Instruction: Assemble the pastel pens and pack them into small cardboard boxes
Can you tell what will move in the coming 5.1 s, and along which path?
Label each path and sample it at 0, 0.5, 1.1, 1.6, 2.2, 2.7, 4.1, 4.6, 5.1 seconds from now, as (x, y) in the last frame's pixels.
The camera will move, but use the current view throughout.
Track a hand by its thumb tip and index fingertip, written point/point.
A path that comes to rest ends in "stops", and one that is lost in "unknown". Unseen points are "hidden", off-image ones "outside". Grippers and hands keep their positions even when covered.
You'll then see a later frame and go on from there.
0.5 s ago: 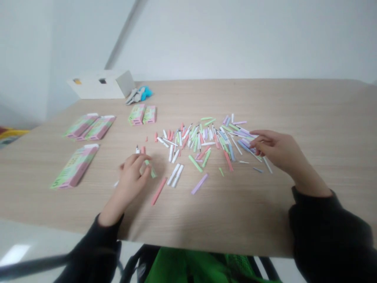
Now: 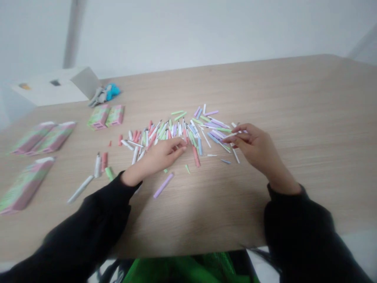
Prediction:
thin white pen plunger: (230, 135) (230, 141) (230, 141) (235, 141) (198, 155) (145, 166) (142, 169) (142, 175) (146, 181)
left hand: (185, 149)/(185, 152) (203, 153)/(201, 154) (206, 153)/(205, 151) (215, 151)/(214, 153) (165, 157)/(167, 157) (145, 162)/(148, 164) (147, 169)/(151, 167) (147, 176)/(152, 172) (141, 186)/(148, 191)
right hand: (231, 139)/(231, 135) (226, 142)/(228, 142) (230, 143)/(228, 142) (234, 141)/(233, 142) (203, 154)/(204, 153) (160, 164)/(154, 164) (160, 167)/(155, 170) (156, 172)/(151, 172) (159, 177)/(160, 179)

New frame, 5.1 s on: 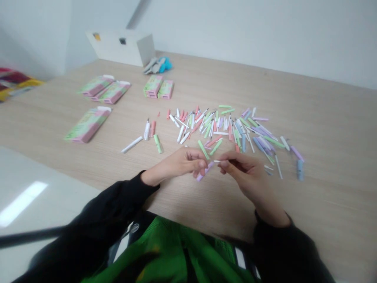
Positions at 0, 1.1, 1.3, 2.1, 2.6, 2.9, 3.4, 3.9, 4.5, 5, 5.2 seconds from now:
white pen rear barrel: (133, 144) (203, 161) (221, 163) (221, 148) (203, 135) (201, 138) (200, 138) (202, 139) (207, 145) (209, 149) (208, 150)
thin white pen plunger: (217, 161) (248, 159) (251, 160) (236, 136) hidden hidden hidden hidden hidden hidden hidden
white ink refill: hidden hidden hidden hidden hidden hidden hidden hidden (251, 107) (250, 115) (238, 122)
left hand: (210, 164)/(203, 170) (197, 166)/(199, 177) (212, 167)/(217, 175) (222, 146)/(231, 155) (206, 135)/(208, 147) (204, 136)/(205, 145) (202, 137)/(204, 146) (204, 141)/(205, 148) (208, 145)/(210, 154) (210, 148)/(211, 158) (210, 150)/(211, 158)
right hand: (221, 162)/(219, 163) (265, 158)/(250, 162) (264, 159)/(248, 162) (243, 140)/(238, 140) (248, 145)/(244, 143) (244, 150)/(240, 151) (238, 136)/(236, 136) unknown

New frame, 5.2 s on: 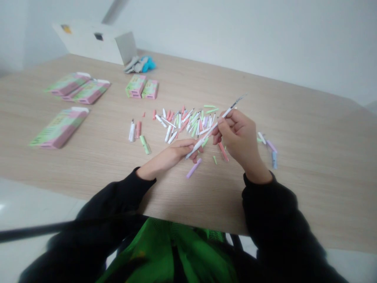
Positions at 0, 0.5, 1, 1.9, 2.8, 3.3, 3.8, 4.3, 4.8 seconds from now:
white pen rear barrel: (196, 148) (193, 146) (189, 151) (186, 142) (189, 140) (190, 141) (190, 140) (193, 144) (193, 142)
white ink refill: (220, 120) (203, 132) (197, 137) (194, 131) (197, 134) (198, 135) (198, 133) (200, 138) (199, 138)
small metal pen spring: hidden hidden hidden hidden (219, 108) (221, 105) (215, 107) (215, 127) (215, 133)
left hand: (197, 147)/(199, 155) (200, 144)/(199, 153) (202, 144)/(201, 150) (193, 135)/(184, 153) (196, 136)/(186, 152) (196, 137)/(186, 152) (196, 137)/(187, 152) (200, 142)/(189, 156) (199, 141)/(189, 155)
right hand: (214, 116)/(220, 124) (195, 138)/(203, 142) (230, 122)/(226, 121) (220, 118)/(219, 120) (221, 110)/(218, 110) (223, 106)/(220, 105) (215, 108)/(215, 109) (221, 125)/(220, 125) (220, 134)/(216, 129)

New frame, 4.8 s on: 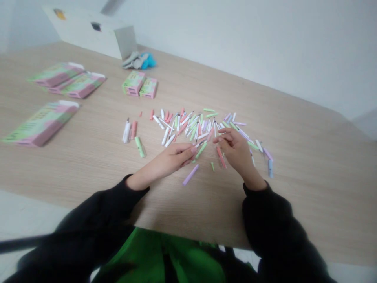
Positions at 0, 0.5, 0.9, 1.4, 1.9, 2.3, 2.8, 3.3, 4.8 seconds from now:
white pen rear barrel: (192, 149) (192, 150) (195, 155) (196, 157) (196, 157) (195, 156) (187, 154) (186, 152) (198, 159)
white ink refill: (199, 145) (200, 146) (203, 151) (203, 153) (202, 153) (202, 152) (195, 146) (194, 145) (205, 155)
small metal pen spring: (214, 139) (214, 140) (210, 145) (212, 148) (210, 148) (212, 147) (204, 152) (216, 146) (214, 151)
left hand: (199, 148)/(187, 162) (199, 149)/(188, 164) (201, 153)/(188, 167) (203, 155)/(191, 169) (202, 155)/(192, 169) (201, 154)/(193, 168) (204, 155)/(196, 163) (199, 153)/(195, 161) (204, 158)/(202, 172)
right hand: (220, 140)/(216, 135) (217, 143)/(213, 141) (208, 148)/(208, 145) (214, 147)/(214, 145) (214, 147)/(213, 146) (218, 143)/(218, 144) (204, 151)/(205, 150) (217, 147)/(216, 147) (217, 149)/(215, 151)

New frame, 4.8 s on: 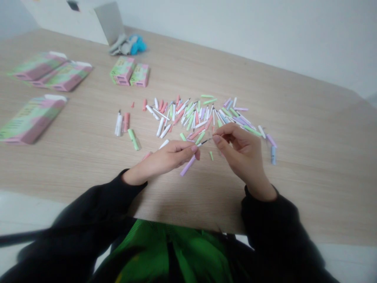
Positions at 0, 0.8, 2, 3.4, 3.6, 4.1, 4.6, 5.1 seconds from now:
white pen rear barrel: (193, 149) (193, 147) (142, 141) (169, 132) stops
white ink refill: (201, 144) (200, 143) (151, 126) (176, 126) (176, 126) (179, 125) (178, 127) (180, 124)
white pen front barrel: (165, 132) (165, 132) hidden (193, 109) (191, 109) (191, 109) (190, 112) (196, 107)
left hand: (200, 147)/(198, 162) (200, 144)/(194, 161) (162, 112)/(159, 127) (176, 133)/(173, 144) (182, 132)/(178, 141) (184, 128)/(188, 133) (184, 131)/(187, 138) (182, 129)/(176, 144)
right hand: (213, 136)/(211, 139) (202, 140)/(202, 143) unknown

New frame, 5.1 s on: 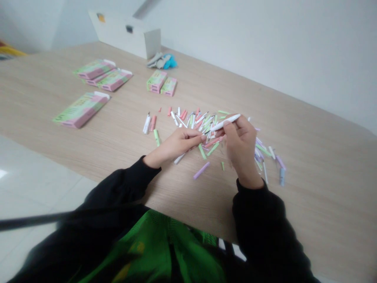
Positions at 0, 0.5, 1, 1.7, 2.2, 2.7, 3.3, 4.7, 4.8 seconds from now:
white pen rear barrel: (197, 138) (203, 143) (205, 146) (204, 149) (205, 150) (206, 150) (205, 151) (206, 155) (205, 156)
white ink refill: (206, 133) (210, 140) (211, 143) (211, 147) (212, 148) (211, 149) (213, 149) hidden hidden
white pen front barrel: (226, 122) (227, 142) (227, 145) (235, 145) (235, 145) (227, 148) (237, 142) (228, 149) (227, 151)
left hand: (207, 138)/(198, 149) (210, 144)/(201, 154) (213, 149)/(202, 158) (213, 152)/(209, 160) (213, 153)/(209, 162) (214, 152)/(207, 161) (213, 153)/(209, 163) (213, 161)/(206, 169) (213, 161)/(205, 168)
right hand: (222, 120)/(222, 125) (221, 144)/(221, 137) (210, 146)/(211, 149) (221, 143)/(219, 145) (220, 143)/(220, 145) (212, 147)/(212, 149) (238, 137)/(228, 141) (220, 149)/(214, 154) (217, 152)/(212, 156)

